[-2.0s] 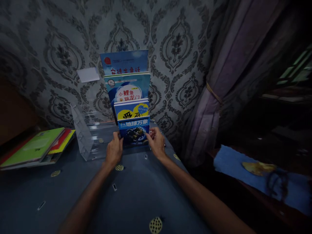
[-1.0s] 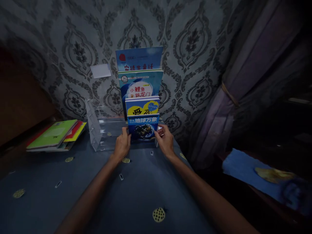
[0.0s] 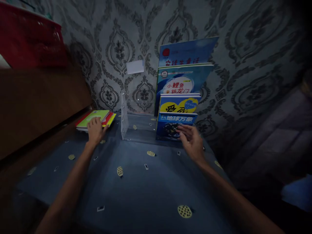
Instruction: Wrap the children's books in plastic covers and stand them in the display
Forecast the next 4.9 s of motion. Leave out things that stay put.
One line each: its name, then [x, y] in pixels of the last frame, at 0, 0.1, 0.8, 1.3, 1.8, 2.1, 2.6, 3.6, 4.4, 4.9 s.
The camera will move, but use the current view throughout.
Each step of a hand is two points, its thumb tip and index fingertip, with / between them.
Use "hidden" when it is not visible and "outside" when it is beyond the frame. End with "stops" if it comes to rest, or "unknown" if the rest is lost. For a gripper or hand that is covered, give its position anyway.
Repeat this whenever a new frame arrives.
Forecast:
blue book with Earth cover: [175, 127] [174, 126] [175, 130] [177, 134] stops
green book with girl illustration: [94, 118] [94, 118] [93, 119] [97, 129] [106, 157] [108, 158] [129, 175] [157, 189] [157, 187] [160, 195]
left hand: [107, 124]/[102, 118] [102, 126]/[95, 120] [97, 124]/[93, 128] [98, 136]/[96, 139] [111, 170]/[108, 175] [103, 154]/[102, 147] [122, 170]/[123, 156] [147, 168]/[154, 161] [153, 169]/[155, 160] [154, 177]/[155, 165]
right hand: [179, 132]/[181, 127] [176, 132]/[177, 125] [173, 140]/[171, 133] [169, 151]/[166, 144] [165, 157]/[161, 151] [162, 160]/[158, 154] [150, 175]/[145, 166] [166, 176]/[167, 159] [161, 221]/[156, 186] outside/[157, 229]

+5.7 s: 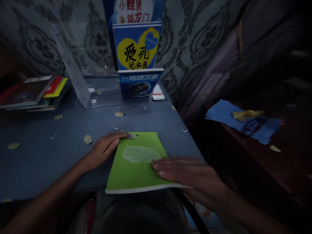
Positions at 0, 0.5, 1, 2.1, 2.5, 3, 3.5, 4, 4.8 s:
green book with girl illustration: [140, 159] [150, 124] [142, 127] [142, 134] [142, 135] [140, 133] [142, 130] [145, 131] [143, 133]
left hand: [118, 140]/[128, 135] [124, 134]/[125, 138] [128, 129]/[124, 123] [122, 126]/[126, 121] [124, 125]/[125, 121] [144, 125]/[146, 117] [160, 154]/[164, 143] [153, 149]/[162, 145] [148, 143]/[156, 144]
right hand: [173, 184]/[158, 171] [163, 129]/[158, 116] [150, 119]/[149, 112] [120, 127]/[120, 112] [144, 112]/[140, 107] [148, 107]/[142, 104] [147, 109]/[141, 105] [162, 132]/[152, 126] [151, 173]/[143, 158]

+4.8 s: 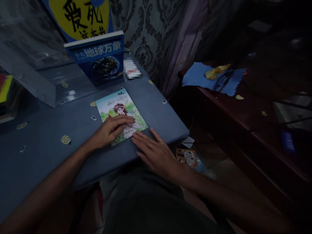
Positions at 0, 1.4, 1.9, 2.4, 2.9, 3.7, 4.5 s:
left hand: [127, 125]/[137, 124] [142, 132]/[141, 125] [116, 121]/[116, 120] [130, 125]/[128, 115] [139, 117]/[137, 115] [137, 118]/[136, 113] [97, 109]/[97, 104]
right hand: [137, 151]/[127, 140] [154, 131]/[143, 124] [107, 158]/[98, 133] [142, 106]/[132, 103] [146, 102]/[137, 102] [151, 118]/[143, 116] [144, 125]/[138, 120]

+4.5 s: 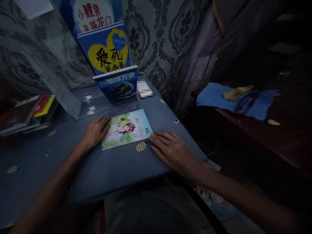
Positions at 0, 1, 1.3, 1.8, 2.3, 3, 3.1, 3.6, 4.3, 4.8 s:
green book with girl illustration: [127, 129] [132, 136] [131, 135] [129, 136] [129, 133] [131, 134] [131, 132] [122, 104] [109, 67] [118, 84]
left hand: [110, 124]/[111, 119] [119, 128]/[118, 116] [122, 154]/[119, 130] [122, 146]/[118, 131] [114, 125]/[112, 118] [115, 124]/[117, 124] [114, 121]/[117, 122] [110, 97]/[112, 98] [94, 69]/[93, 68] [103, 83]/[101, 85]
right hand: [153, 145]/[147, 138] [138, 121]/[137, 113] [138, 124]/[136, 114] [140, 159]/[136, 139] [136, 143]/[133, 128] [140, 134]/[138, 117] [140, 128]/[141, 111] [131, 97]/[133, 97] [124, 64]/[123, 63] [133, 76]/[133, 75]

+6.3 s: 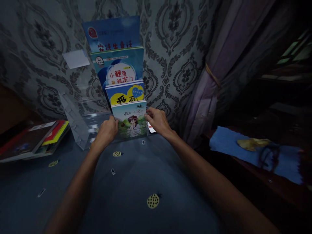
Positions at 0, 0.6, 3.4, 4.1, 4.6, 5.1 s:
dark brown book with barcode: [29, 140] [29, 140] [31, 144] [54, 190] [138, 187] [145, 199]
left hand: [117, 121]/[116, 123] [117, 121]/[115, 123] [24, 161]/[31, 155] [48, 217]/[61, 204] outside/[124, 218] [99, 222]/[121, 207]
right hand: [145, 116]/[142, 114] [145, 115]/[143, 113] [140, 232]/[120, 214] [124, 194]/[120, 188] [117, 210]/[108, 198] [134, 199]/[125, 178]

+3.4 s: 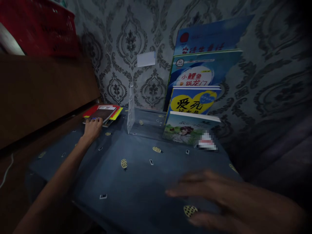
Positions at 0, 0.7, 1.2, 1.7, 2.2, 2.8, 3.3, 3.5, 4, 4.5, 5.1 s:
dark brown book with barcode: [100, 115] [109, 151] [182, 187] [191, 200] [190, 195] [180, 169] [177, 168] [180, 169] [188, 175] [202, 183] [206, 181]
left hand: [99, 124]/[101, 122] [106, 166]/[111, 163] [145, 212]/[160, 206] [138, 193]/[160, 195] [152, 204]/[165, 183] [152, 151]/[157, 152] [151, 153]/[156, 148] [154, 157]/[157, 152] [157, 159]/[158, 155] [194, 178]/[198, 173] [208, 206]/[218, 206]
right hand: [192, 226]/[169, 198] [167, 186]/[159, 179] [159, 194]/[151, 180] [173, 197]/[165, 174] [198, 202]/[190, 180] [172, 170]/[166, 160] [151, 182]/[143, 171] [148, 186]/[142, 172] [189, 176]/[181, 162] [207, 166]/[192, 154] [202, 172]/[189, 158]

